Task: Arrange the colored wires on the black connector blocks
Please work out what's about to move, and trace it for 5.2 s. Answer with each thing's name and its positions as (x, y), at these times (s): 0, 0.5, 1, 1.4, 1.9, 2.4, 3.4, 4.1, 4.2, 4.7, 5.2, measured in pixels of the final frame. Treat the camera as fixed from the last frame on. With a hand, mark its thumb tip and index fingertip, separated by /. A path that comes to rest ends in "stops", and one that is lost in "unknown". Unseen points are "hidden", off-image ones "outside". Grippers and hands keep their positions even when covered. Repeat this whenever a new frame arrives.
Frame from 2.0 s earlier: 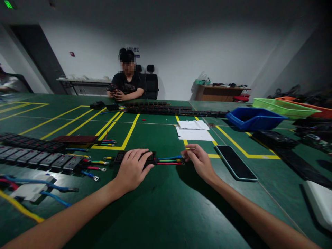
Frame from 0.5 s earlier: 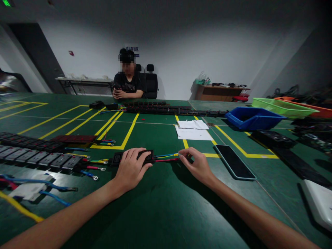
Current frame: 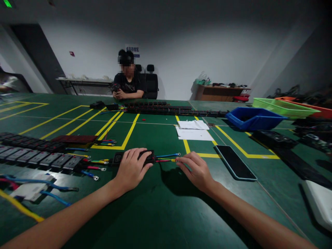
right hand: (179, 163)/(175, 161) (181, 152)/(184, 161) (185, 151)/(183, 160) (184, 153)/(181, 162) (186, 151)/(182, 150) (181, 155)/(178, 149) (182, 157)/(179, 154) (187, 157)/(180, 152) (185, 157)/(180, 154) (184, 157)/(180, 153) (186, 160)/(182, 155)

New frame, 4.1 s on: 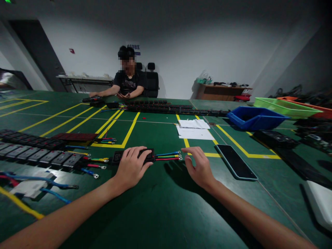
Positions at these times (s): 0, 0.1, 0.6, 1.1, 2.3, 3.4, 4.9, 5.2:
right hand: (188, 156)/(181, 151) (186, 156)/(180, 153) (184, 156)/(181, 152) (187, 159)/(182, 154) (182, 155)/(180, 149) (180, 156)/(180, 158) (181, 158)/(175, 158) (183, 159)/(174, 158)

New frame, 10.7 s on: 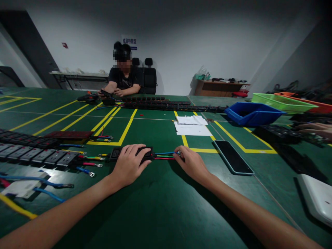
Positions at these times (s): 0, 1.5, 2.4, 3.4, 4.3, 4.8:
right hand: (175, 155)/(176, 154) (177, 151)/(186, 163) (177, 152)/(184, 163) (179, 148)/(179, 158) (179, 148)/(184, 160) (176, 153)/(183, 162)

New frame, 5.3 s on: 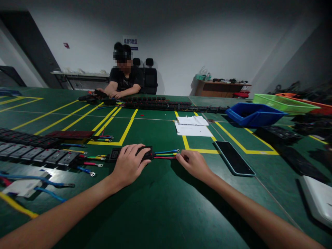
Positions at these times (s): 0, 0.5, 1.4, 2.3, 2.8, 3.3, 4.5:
right hand: (177, 154)/(184, 163) (176, 155)/(184, 164) (177, 154)/(185, 163) (182, 146)/(186, 153) (183, 148)/(189, 158) (180, 152)/(189, 162) (177, 154)/(187, 162)

